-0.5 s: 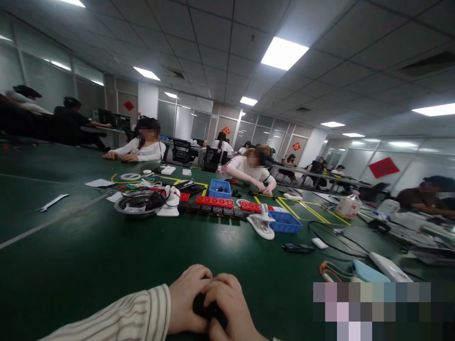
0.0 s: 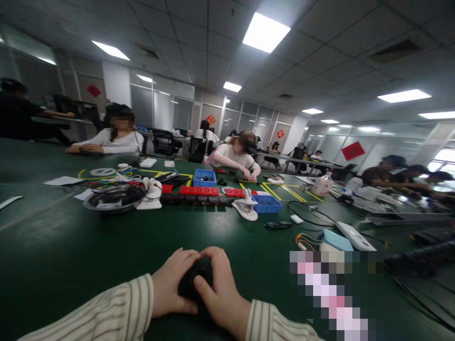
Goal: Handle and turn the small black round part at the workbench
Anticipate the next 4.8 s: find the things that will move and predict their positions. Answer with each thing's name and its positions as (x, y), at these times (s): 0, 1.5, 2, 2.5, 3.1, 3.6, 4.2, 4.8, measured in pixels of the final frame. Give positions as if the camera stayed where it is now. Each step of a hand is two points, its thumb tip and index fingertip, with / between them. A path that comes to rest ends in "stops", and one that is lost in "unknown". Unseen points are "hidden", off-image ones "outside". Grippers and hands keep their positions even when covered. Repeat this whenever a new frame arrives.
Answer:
small black round part: (196, 281) hidden hidden (191, 280) (188, 277) (190, 284) (186, 280) (192, 278)
smartphone with lit screen: (331, 298) (332, 312) (328, 304) (324, 294) stops
right hand: (196, 279)/(200, 260) (343, 336)/(355, 292) unknown

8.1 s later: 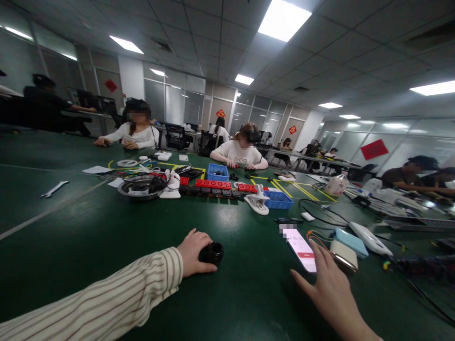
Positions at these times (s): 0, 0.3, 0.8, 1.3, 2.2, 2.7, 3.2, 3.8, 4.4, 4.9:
left hand: (215, 270)/(213, 249) (214, 273)/(212, 248) (209, 263)/(212, 243) (212, 267)/(213, 244) (209, 264)/(212, 247) (213, 269)/(214, 236) (209, 266)/(214, 246) (211, 267)/(212, 243) (211, 267)/(213, 239) (211, 266)/(211, 245)
right hand: (296, 265)/(310, 240) (217, 251)/(223, 232) (214, 254)/(207, 241) (208, 248)/(209, 243) (211, 251)/(208, 246) (208, 248)/(211, 234) (212, 255)/(203, 249) (206, 252)/(210, 241) (210, 254)/(203, 242) (209, 251)/(208, 244)

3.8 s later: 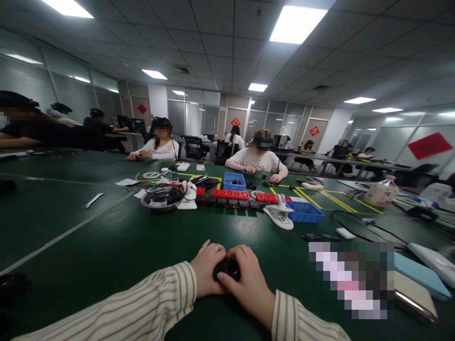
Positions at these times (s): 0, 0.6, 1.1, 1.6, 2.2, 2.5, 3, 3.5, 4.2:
right hand: (223, 274)/(227, 261) (227, 279)/(218, 264) (226, 274)/(224, 266) (225, 275)/(224, 257) (232, 280)/(221, 275) (224, 281)/(220, 263) (228, 275)/(222, 271) (232, 266)/(228, 259) (229, 276)/(223, 264)

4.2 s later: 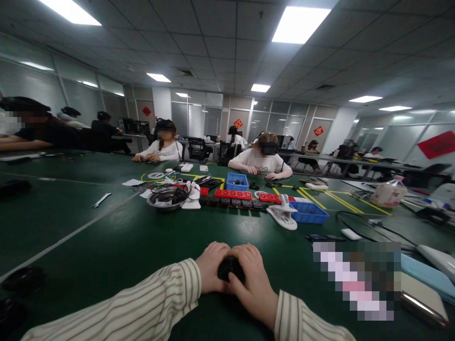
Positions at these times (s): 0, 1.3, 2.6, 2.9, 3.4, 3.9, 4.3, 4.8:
left hand: (234, 291)/(235, 259) (230, 290)/(231, 270) (229, 292)/(232, 272) (236, 295)/(234, 261) (230, 294)/(235, 267) (234, 295)/(236, 260) (230, 293)/(235, 267) (234, 297)/(236, 259)
right hand: (233, 273)/(227, 261) (228, 270)/(233, 260) (239, 286)/(226, 276) (228, 269)/(232, 258) (233, 277)/(225, 270) (229, 270)/(231, 257) (231, 277)/(226, 267) (230, 271)/(229, 257)

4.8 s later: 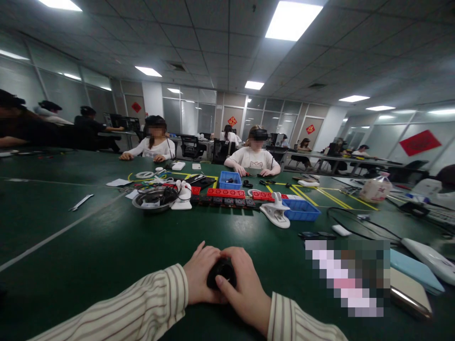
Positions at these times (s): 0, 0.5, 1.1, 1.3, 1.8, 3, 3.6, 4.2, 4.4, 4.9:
left hand: (224, 303)/(227, 261) (219, 298)/(227, 269) (225, 301)/(226, 256) (224, 302)/(223, 269) (220, 297)/(230, 265) (224, 300)/(228, 258) (219, 296)/(224, 276) (220, 297)/(225, 272) (220, 299)/(226, 276) (232, 302)/(224, 269)
right hand: (220, 277)/(219, 261) (222, 281)/(217, 271) (215, 278)/(221, 260) (217, 279)/(220, 271) (224, 287)/(211, 273) (218, 283)/(215, 259) (229, 288)/(216, 284) (221, 276)/(218, 270) (228, 287)/(213, 285) (215, 272)/(225, 265)

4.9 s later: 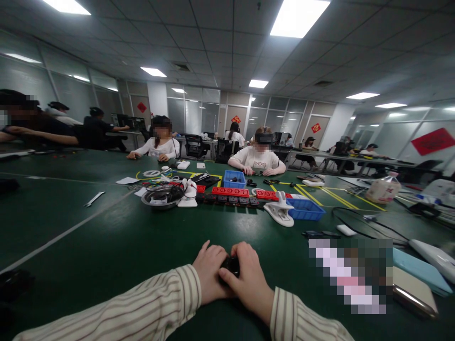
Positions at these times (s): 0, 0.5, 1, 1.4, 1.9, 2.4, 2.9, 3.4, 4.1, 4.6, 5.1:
small black round part: (230, 268) (224, 273) (226, 267) (224, 272) (228, 269) (225, 274) (227, 270) (226, 271) (225, 274) (227, 271) (224, 276)
left hand: (237, 295)/(229, 264) (226, 290)/(228, 270) (230, 290)/(226, 264) (224, 287)/(228, 268) (230, 291)/(230, 264) (226, 294)/(234, 261) (229, 293)/(228, 264) (229, 296)/(233, 257) (224, 291)/(229, 270) (231, 296)/(229, 262) (225, 294)/(232, 265)
right hand: (221, 266)/(230, 259) (232, 281)/(219, 274) (223, 270)/(230, 260) (233, 278)/(221, 271) (222, 272)/(227, 262) (228, 284)/(216, 283) (223, 269)/(226, 264) (226, 276)/(221, 254) (232, 281)/(223, 271) (222, 270)/(229, 261) (232, 287)/(218, 279)

